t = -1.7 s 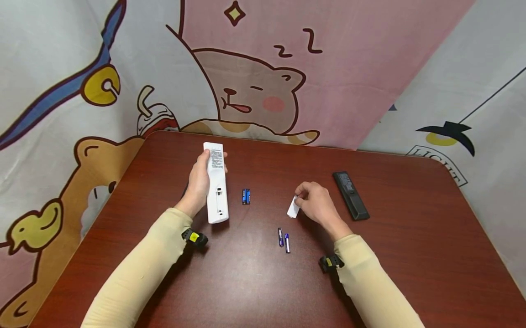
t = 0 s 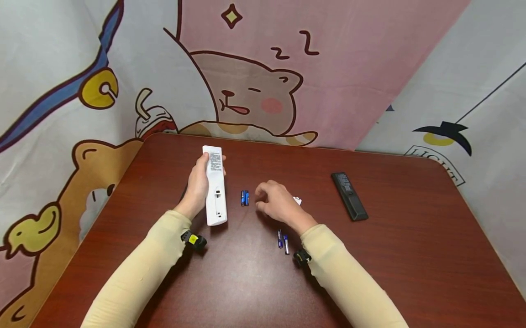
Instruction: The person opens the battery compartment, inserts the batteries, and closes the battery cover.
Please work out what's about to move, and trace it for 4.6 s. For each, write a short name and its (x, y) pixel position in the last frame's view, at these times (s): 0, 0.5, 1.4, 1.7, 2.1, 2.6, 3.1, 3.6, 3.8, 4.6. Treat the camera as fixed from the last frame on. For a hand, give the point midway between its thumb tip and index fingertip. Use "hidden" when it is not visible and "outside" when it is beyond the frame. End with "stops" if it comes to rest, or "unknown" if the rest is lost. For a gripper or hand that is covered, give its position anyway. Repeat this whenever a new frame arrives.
right hand: (262, 201) (254, 201) (247, 198) stops

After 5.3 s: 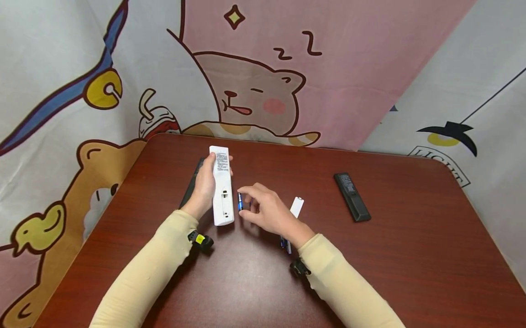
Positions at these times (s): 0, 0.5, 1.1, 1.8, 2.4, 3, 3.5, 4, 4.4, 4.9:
blue battery: (240, 202) (235, 206) (233, 209) (230, 209) (229, 204) stops
right hand: (244, 203) (239, 207) (236, 210) (235, 214) (239, 214) stops

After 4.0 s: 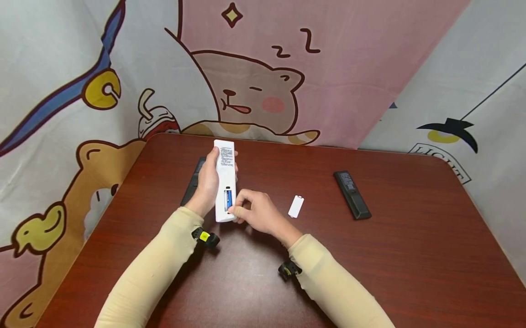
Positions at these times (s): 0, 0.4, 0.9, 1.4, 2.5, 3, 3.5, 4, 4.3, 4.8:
right hand: (238, 212) (238, 211) (239, 213) (247, 203) (258, 192) (257, 191) (254, 193) stops

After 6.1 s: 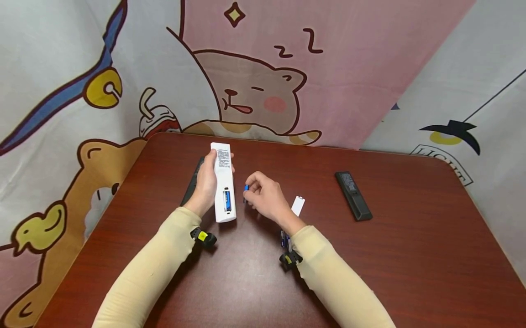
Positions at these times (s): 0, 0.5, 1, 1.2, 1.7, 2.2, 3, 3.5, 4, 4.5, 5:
blue battery: (246, 193) (243, 194) (239, 196) (236, 196) (232, 198) stops
right hand: (251, 190) (248, 190) (244, 191) (242, 192) (238, 194) (236, 196) (236, 197) (236, 196) (234, 195) (234, 196) (243, 193)

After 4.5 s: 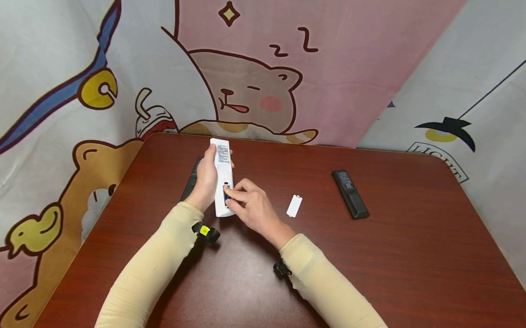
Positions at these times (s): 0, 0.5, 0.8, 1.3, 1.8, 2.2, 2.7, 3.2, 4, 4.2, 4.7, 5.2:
right hand: (231, 195) (240, 192) (245, 193) (256, 192) (274, 193) (286, 194) (297, 195) (299, 198) stops

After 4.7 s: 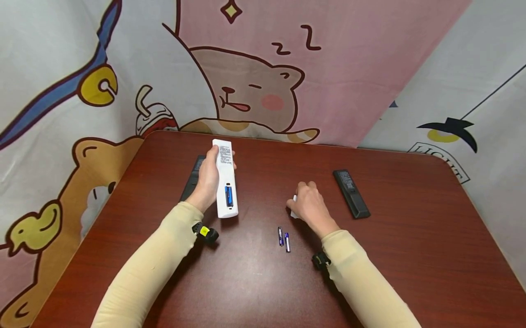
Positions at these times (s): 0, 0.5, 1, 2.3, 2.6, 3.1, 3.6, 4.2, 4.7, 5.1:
white battery cover: (293, 208) (294, 206) (294, 203) (275, 202) (271, 202) (264, 202) (257, 201) (249, 199) (243, 198) (242, 198)
right hand: (300, 200) (301, 199) (300, 196) (278, 194) (275, 194) (268, 193) (262, 191) (256, 190) (251, 189) (247, 190)

